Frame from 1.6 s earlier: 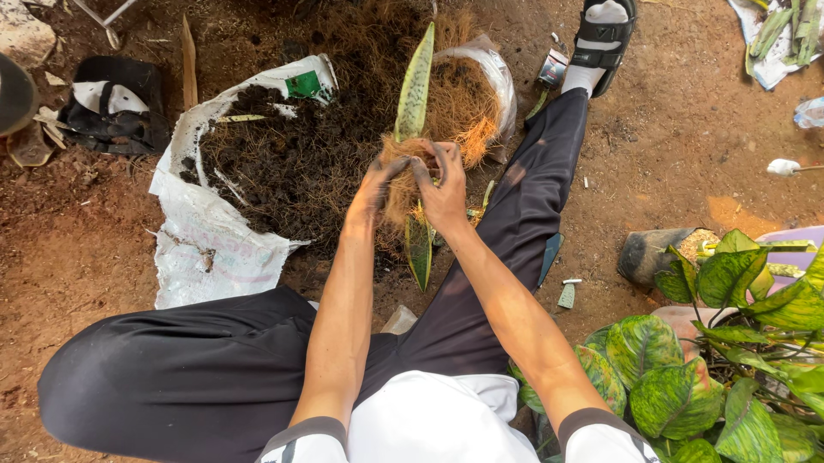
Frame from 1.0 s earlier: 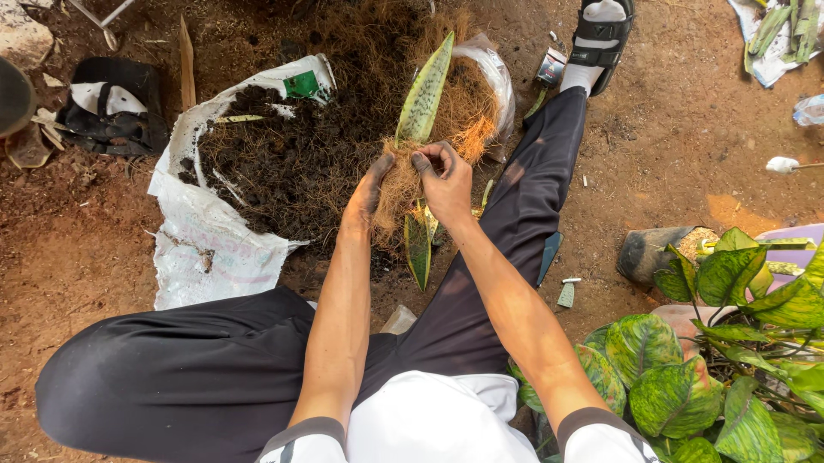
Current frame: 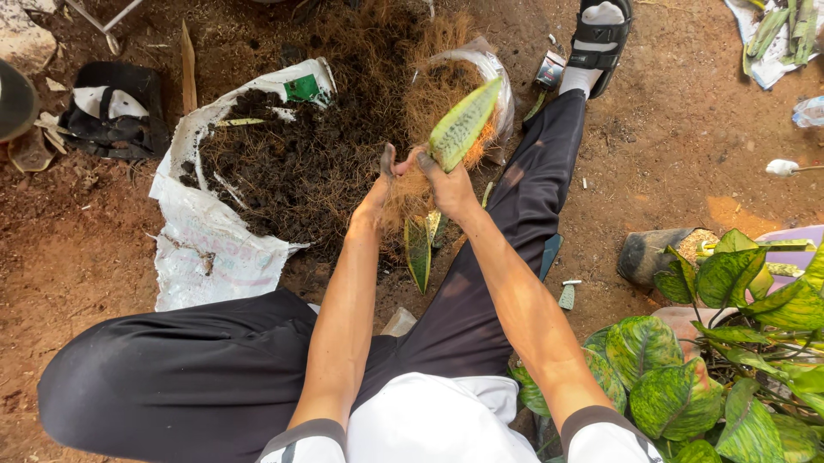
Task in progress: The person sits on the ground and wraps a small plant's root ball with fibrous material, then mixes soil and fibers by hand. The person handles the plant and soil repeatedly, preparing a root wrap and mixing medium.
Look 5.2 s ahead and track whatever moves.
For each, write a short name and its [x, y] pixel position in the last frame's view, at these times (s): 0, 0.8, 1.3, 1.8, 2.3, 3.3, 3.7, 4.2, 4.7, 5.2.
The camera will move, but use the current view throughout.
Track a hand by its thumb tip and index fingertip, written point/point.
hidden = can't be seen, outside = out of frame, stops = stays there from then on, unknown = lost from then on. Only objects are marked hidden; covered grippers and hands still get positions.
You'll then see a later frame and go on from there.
snake plant with fiber-wrapped root ball: [442, 157] [428, 174] [418, 178] [422, 175] [423, 166] [419, 173] [434, 140] [422, 151] [420, 153] [428, 153]
left hand: [381, 147]/[424, 152] [407, 160]/[421, 165] [397, 163]/[408, 171] [392, 157]/[404, 152] [381, 150]/[419, 145] [390, 172]/[408, 168] [384, 159]/[407, 155] [380, 166]/[409, 159] [385, 170]/[398, 170] [398, 163]/[419, 154]
right hand: [419, 156]/[409, 162] [417, 167]/[415, 169] [411, 175]/[414, 161] [410, 177]/[411, 164] [413, 165]/[415, 159] [414, 174]/[415, 166] [420, 144]/[418, 143] [405, 157]/[413, 152] [407, 152]/[413, 149] [415, 158]/[416, 152]

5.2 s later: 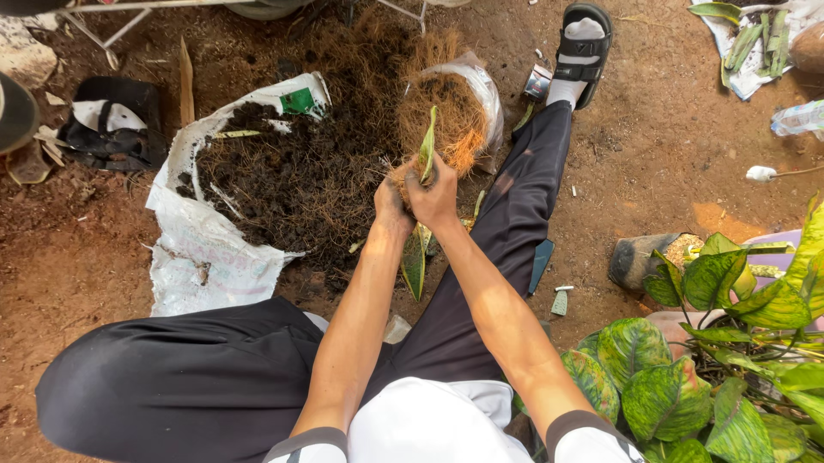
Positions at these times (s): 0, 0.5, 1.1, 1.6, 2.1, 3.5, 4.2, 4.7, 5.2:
snake plant with fiber-wrapped root ball: [421, 165] [433, 147] [440, 153] [469, 155] [475, 141] [299, 121] [266, 129] [262, 98] [266, 100]
left hand: [391, 174]/[412, 166] [384, 167]/[403, 157] [404, 165]/[389, 139] [418, 165]/[405, 141] [427, 170]/[439, 153] [309, 163]/[302, 152] [289, 167]/[282, 155] [275, 135]/[271, 123] [288, 134]/[275, 130]
right hand: [408, 169]/[409, 163] [429, 149]/[427, 149] [450, 152]/[422, 144] [479, 156]/[450, 150] [487, 138]/[448, 137] [395, 185]/[391, 168] [332, 172]/[337, 141] [300, 142]/[310, 116] [305, 146]/[307, 122]

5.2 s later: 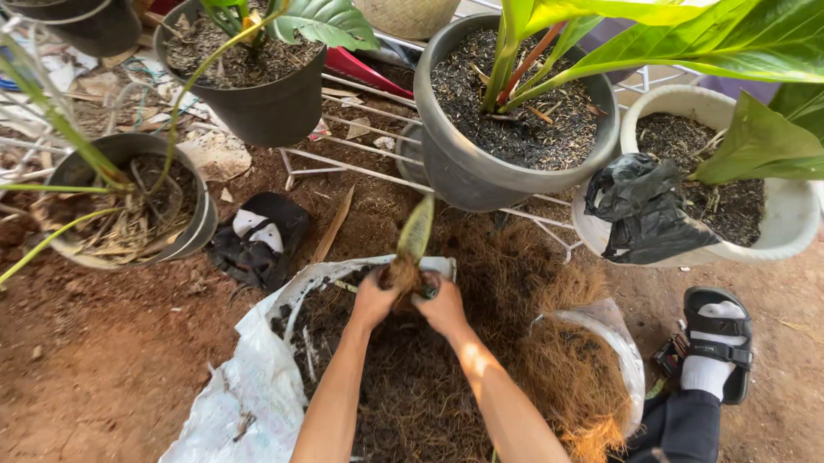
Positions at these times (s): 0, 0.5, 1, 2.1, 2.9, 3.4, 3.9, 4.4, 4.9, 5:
snake plant with fiber-wrapped root ball: [407, 257] [412, 261] [412, 260] [423, 265] stops
small tuft of coconut fiber: hidden hidden hidden hidden hidden [452, 402] [451, 379] [474, 401] [472, 399] [474, 393]
left hand: [403, 281]/[392, 268] [399, 293]/[389, 275] [388, 291]/[378, 271] [426, 339]/[417, 321] [414, 388]/[413, 361] [422, 369]/[419, 369] [452, 364]/[451, 365] [474, 377]/[474, 374] [466, 387]/[464, 380] [463, 385]/[462, 379]
right hand: [412, 296]/[423, 274] [414, 303]/[429, 282] [415, 308]/[428, 276] [471, 371]/[481, 344] [455, 429]/[456, 403] [458, 403]/[460, 395] [449, 398]/[458, 380] [472, 394]/[481, 374] [483, 392]/[478, 379] [495, 385]/[492, 376]

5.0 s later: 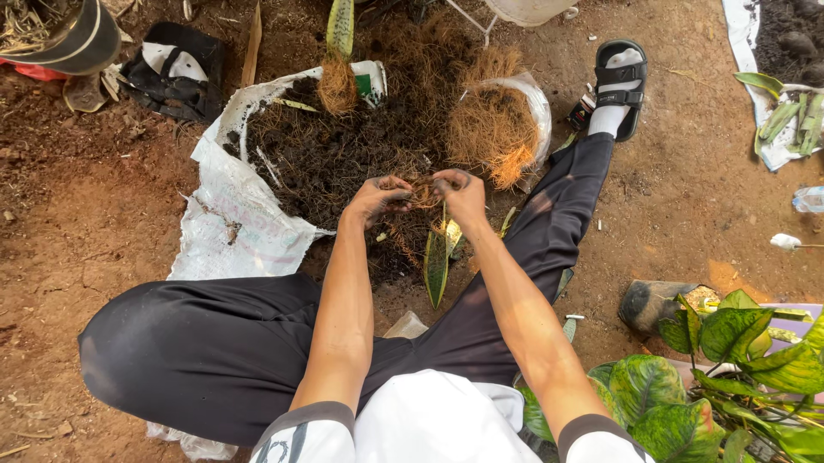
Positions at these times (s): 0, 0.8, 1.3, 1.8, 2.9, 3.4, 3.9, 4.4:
small tuft of coconut fiber: [422, 195] [421, 201] [430, 150] hidden hidden hidden hidden hidden
left hand: [411, 190]/[409, 188] [424, 209]/[421, 203] [376, 186]/[377, 178] [354, 188]/[357, 179] [362, 199]/[366, 190] [372, 196]/[376, 187] [386, 206]/[375, 187] [380, 203]/[373, 198]
right hand: [439, 185]/[435, 178] [430, 195]/[427, 193] [439, 145]/[431, 136] [426, 173]/[421, 162] [408, 192]/[407, 194] [444, 154]/[450, 129] [414, 234]/[428, 199] [411, 230]/[407, 226]

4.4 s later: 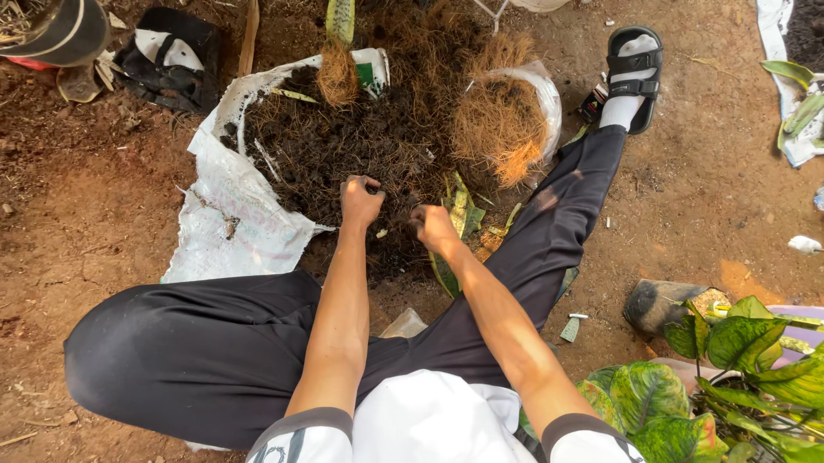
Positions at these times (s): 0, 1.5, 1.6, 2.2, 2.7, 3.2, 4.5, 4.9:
small tuft of coconut fiber: hidden hidden [400, 192] [419, 172] [414, 170] [413, 180] hidden hidden
left hand: [383, 194]/[376, 188] [370, 191]/[362, 177] [369, 191]/[361, 177] [405, 174]/[403, 160] [403, 172]/[402, 161] [403, 175]/[403, 166] [364, 195]/[319, 146] [359, 199]/[327, 149]
right hand: [414, 222]/[410, 218] [418, 192]/[415, 181] [423, 193]/[418, 185] [425, 169]/[424, 165] [423, 170]/[423, 162] [413, 173]/[412, 173] [382, 227]/[376, 163] [390, 220]/[382, 181]

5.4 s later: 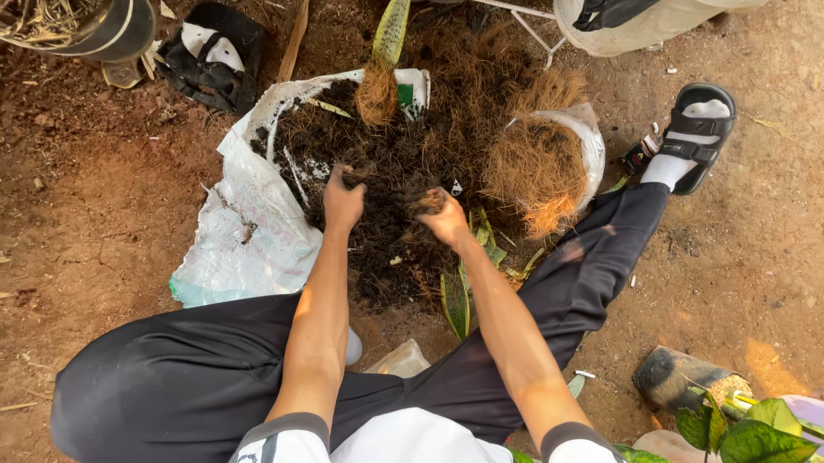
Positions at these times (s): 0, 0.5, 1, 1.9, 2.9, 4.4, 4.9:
clump of dark soil and fiber: [409, 197] [415, 217] [412, 219] [435, 221] [441, 199] [436, 218] [424, 205]
left hand: [363, 189]/[347, 166] [400, 200]/[404, 194] [408, 199]/[399, 211] [431, 203]/[427, 218] [444, 220]/[418, 200] [445, 228]/[432, 202] [419, 192]/[404, 173]
right hand: [418, 220]/[424, 195] [423, 234]/[439, 187] [396, 248]/[421, 198] [425, 226]/[428, 222] [436, 195]/[437, 192] [422, 238]/[434, 206] [420, 233]/[447, 189]

